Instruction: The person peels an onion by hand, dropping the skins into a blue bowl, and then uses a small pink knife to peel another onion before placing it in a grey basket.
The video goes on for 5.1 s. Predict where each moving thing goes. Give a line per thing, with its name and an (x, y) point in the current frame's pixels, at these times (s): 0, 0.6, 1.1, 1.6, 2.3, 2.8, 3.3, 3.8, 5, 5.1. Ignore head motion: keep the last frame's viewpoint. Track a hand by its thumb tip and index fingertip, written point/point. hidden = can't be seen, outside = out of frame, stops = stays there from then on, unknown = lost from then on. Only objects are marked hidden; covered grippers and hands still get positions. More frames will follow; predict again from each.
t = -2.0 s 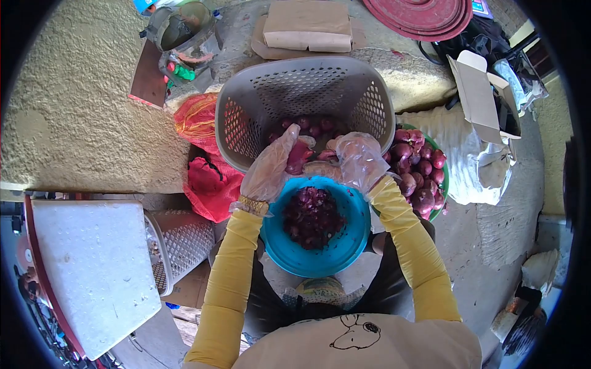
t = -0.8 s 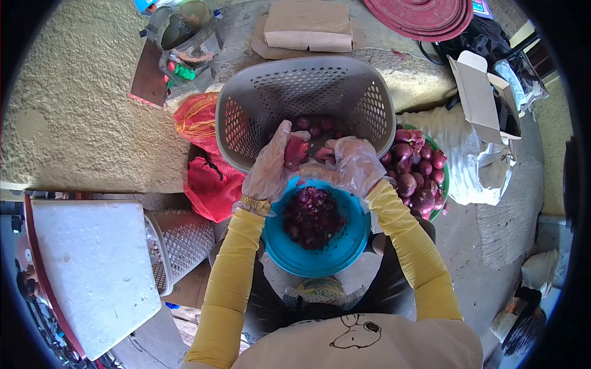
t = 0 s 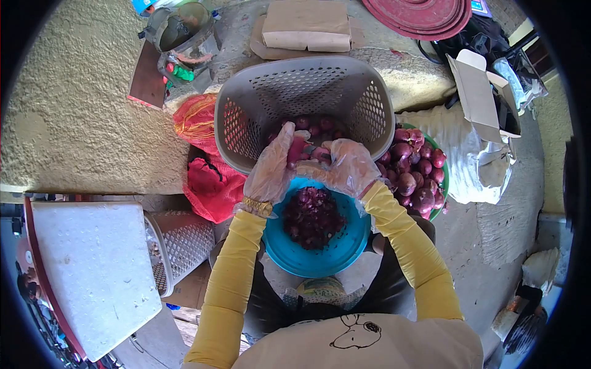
red onion: (296, 150) (297, 151) (297, 154) (284, 149) (293, 154) (295, 154) (296, 153) (288, 151) (295, 153) (294, 152)
small pink-handled knife: (319, 152) (320, 155) (316, 165) (308, 192) (319, 152) (319, 155) (321, 157) (307, 192) (316, 153) (316, 153)
left hand: (285, 128)/(306, 140) (286, 128)/(308, 137) (293, 143)/(297, 136) (267, 123)/(290, 133) (282, 127)/(305, 135) (286, 126)/(309, 140) (285, 128)/(311, 140) (273, 125)/(294, 134) (297, 138)/(304, 136) (288, 131)/(303, 134)
right hand: (302, 173)/(321, 155) (301, 170)/(321, 160) (300, 181)/(314, 171) (299, 213)/(323, 194) (300, 180)/(321, 153) (303, 177)/(318, 157) (304, 176)/(317, 157) (299, 216)/(319, 191) (298, 183)/(316, 159) (297, 182)/(317, 159)

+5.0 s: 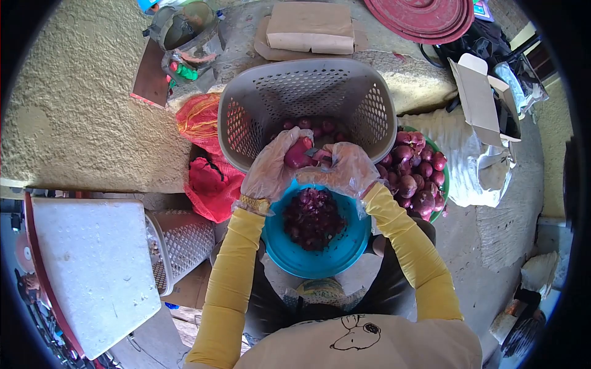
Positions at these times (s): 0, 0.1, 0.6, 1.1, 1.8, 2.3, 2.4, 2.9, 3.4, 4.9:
small pink-handled knife: (319, 154) (319, 153) (320, 157) (317, 164) (308, 191) (319, 155) stops
left hand: (301, 138)/(307, 137) (292, 131)/(307, 135) (289, 131)/(306, 137) (301, 147)/(300, 134) (273, 126)/(285, 130) (290, 133)/(298, 134) (287, 130)/(299, 135) (287, 132)/(296, 133) (286, 129)/(296, 134) (287, 133)/(299, 129)
right hand: (301, 183)/(319, 159) (301, 182)/(320, 160) (300, 178)/(319, 163) (303, 179)/(318, 164) (296, 214)/(321, 196) (299, 180)/(321, 159) (298, 180)/(321, 160) (300, 176)/(319, 154) (302, 173)/(325, 159) (300, 177)/(320, 159)

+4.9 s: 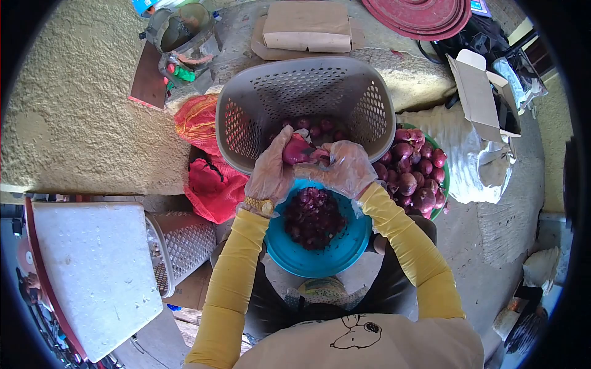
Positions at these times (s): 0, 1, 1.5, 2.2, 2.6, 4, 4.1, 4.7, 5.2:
small pink-handled knife: (318, 153) (318, 154) (319, 153) (318, 157) (315, 169) (324, 155) (324, 155) (327, 157) (311, 184)
left hand: (285, 132)/(297, 128) (291, 141)/(296, 129) (285, 130)/(297, 131) (284, 129)/(296, 132) (289, 139)/(290, 134) (288, 137)/(299, 143) (289, 138)/(300, 145) (286, 127)/(310, 137) (277, 125)/(296, 135)
right hand: (298, 177)/(318, 158) (300, 174)/(321, 160) (302, 172)/(322, 156) (301, 172)/(322, 158) (298, 184)/(319, 167) (316, 176)/(332, 148) (316, 176)/(332, 150) (316, 173)/(335, 155) (302, 202)/(325, 179)

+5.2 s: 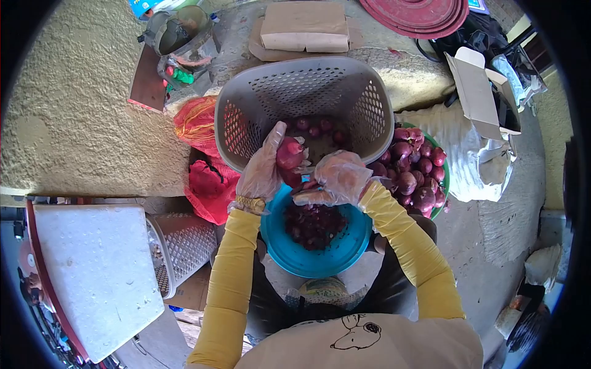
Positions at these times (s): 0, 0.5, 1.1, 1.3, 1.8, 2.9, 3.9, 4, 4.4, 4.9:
small pink-handled knife: (309, 184) (311, 176) (311, 179) (307, 192) (309, 202) (319, 158) stops
right hand: (300, 202)/(323, 179) (298, 204)/(324, 178) (302, 196)/(324, 177) (299, 209)/(319, 190) (307, 225)/(325, 199) (299, 172)/(321, 171) (299, 170)/(320, 167) (299, 174)/(321, 172) (301, 172)/(321, 157) (301, 168)/(321, 166)

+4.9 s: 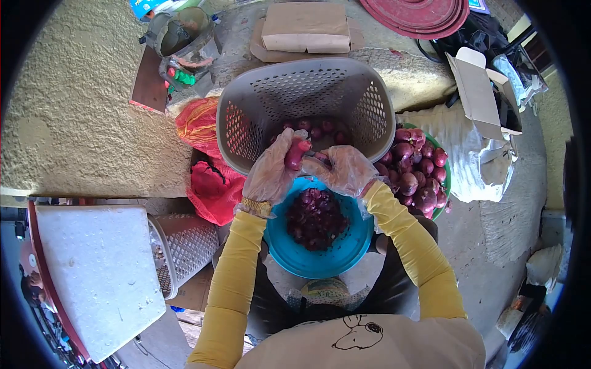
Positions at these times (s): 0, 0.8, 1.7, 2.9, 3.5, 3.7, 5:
small pink-handled knife: (319, 156) (314, 188) (326, 153) (326, 152) (325, 155) (323, 155) (320, 163)
right hand: (302, 169)/(322, 167) (304, 209)/(327, 187) (314, 174)/(333, 147) (314, 171)/(332, 149) (312, 175)/(332, 151) (308, 173)/(326, 157) (299, 187)/(320, 166)

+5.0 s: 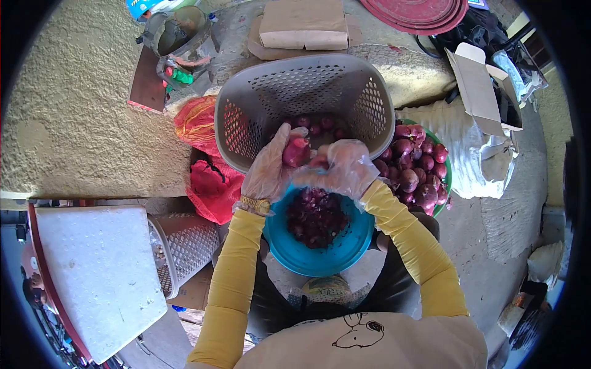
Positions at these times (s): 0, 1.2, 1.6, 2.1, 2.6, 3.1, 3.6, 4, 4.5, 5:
small pink-handled knife: (319, 161) (317, 161) (312, 184) (318, 156) (320, 151) (320, 152) (320, 154) (320, 154) (313, 170) (308, 196)
left hand: (280, 127)/(303, 133) (284, 128)/(304, 137) (277, 125)/(298, 134) (284, 130)/(305, 136) (302, 149)/(310, 137) (292, 135)/(309, 138) (289, 131)/(310, 138) (290, 133)/(304, 143) (284, 131)/(297, 137) (272, 125)/(291, 131)
right hand: (298, 185)/(319, 163) (299, 177)/(320, 166) (300, 206)/(324, 188) (299, 188)/(315, 164) (299, 176)/(320, 159) (302, 175)/(318, 164) (301, 172)/(319, 164) (303, 171)/(323, 159) (299, 188)/(323, 174) (302, 216)/(322, 196)

